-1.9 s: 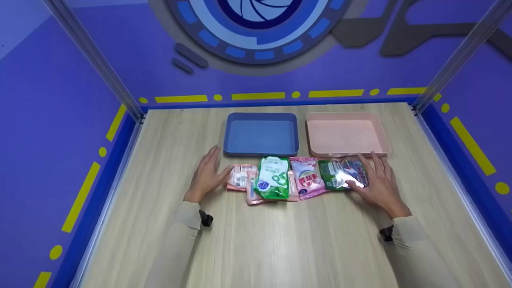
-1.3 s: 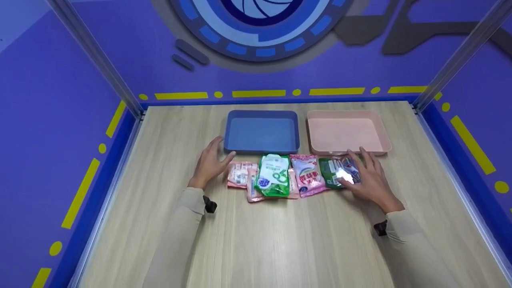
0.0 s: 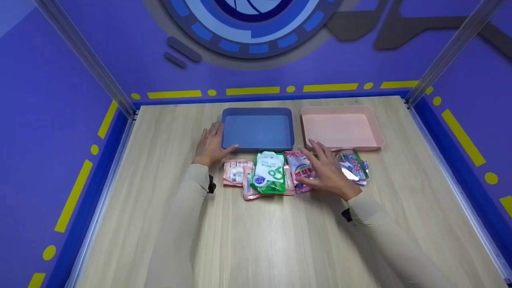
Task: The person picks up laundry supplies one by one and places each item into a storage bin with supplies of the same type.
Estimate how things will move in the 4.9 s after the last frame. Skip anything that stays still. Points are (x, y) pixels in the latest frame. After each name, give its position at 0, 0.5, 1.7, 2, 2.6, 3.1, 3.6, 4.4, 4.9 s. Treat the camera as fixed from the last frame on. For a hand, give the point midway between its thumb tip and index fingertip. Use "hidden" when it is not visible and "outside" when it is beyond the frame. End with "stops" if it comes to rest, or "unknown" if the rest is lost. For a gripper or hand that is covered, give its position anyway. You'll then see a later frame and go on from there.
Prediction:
right hand: (300, 167) (280, 173) (268, 181) (269, 181) (265, 181) (263, 182) (264, 182) (268, 180) (271, 180)

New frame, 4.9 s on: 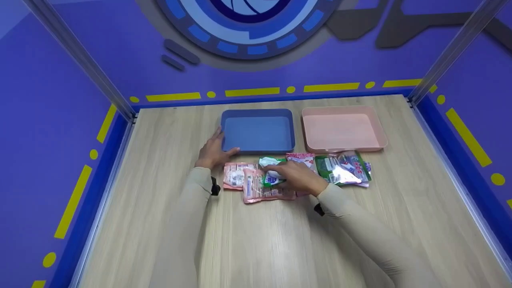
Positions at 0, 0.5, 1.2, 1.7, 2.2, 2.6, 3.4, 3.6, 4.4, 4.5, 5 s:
green and white detergent pouch: (272, 172) (275, 171) (277, 170) (279, 170) (280, 170) (280, 169) (283, 165) (283, 165) (286, 161) (286, 160) (287, 157)
right hand: (272, 183) (279, 179) (282, 179) (287, 178) (288, 178) (288, 178) (290, 174) (291, 173) (293, 171) (293, 170) (295, 165)

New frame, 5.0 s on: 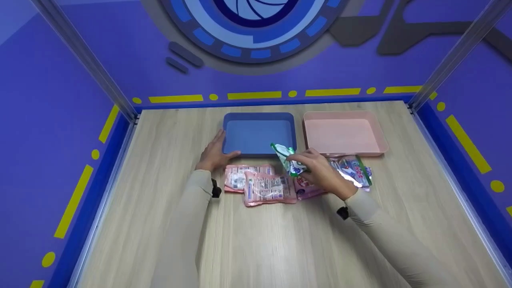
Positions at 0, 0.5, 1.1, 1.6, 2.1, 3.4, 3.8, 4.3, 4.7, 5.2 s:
green and white detergent pouch: (289, 160) (290, 154) (291, 144) (289, 139) (286, 135) (278, 130) (277, 129) (275, 129) stops
right hand: (296, 168) (297, 163) (296, 155) (294, 150) (291, 145) (280, 138) stops

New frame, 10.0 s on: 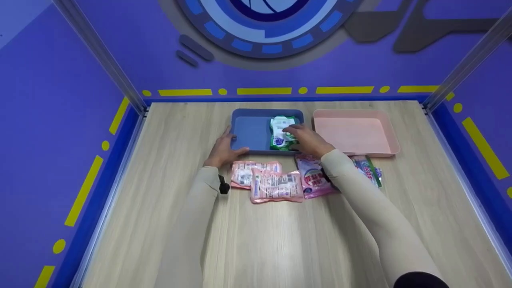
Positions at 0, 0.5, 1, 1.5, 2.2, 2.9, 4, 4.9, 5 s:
right hand: (289, 143) (290, 145) (293, 150) (294, 154) (291, 165) (287, 174) (280, 192) stops

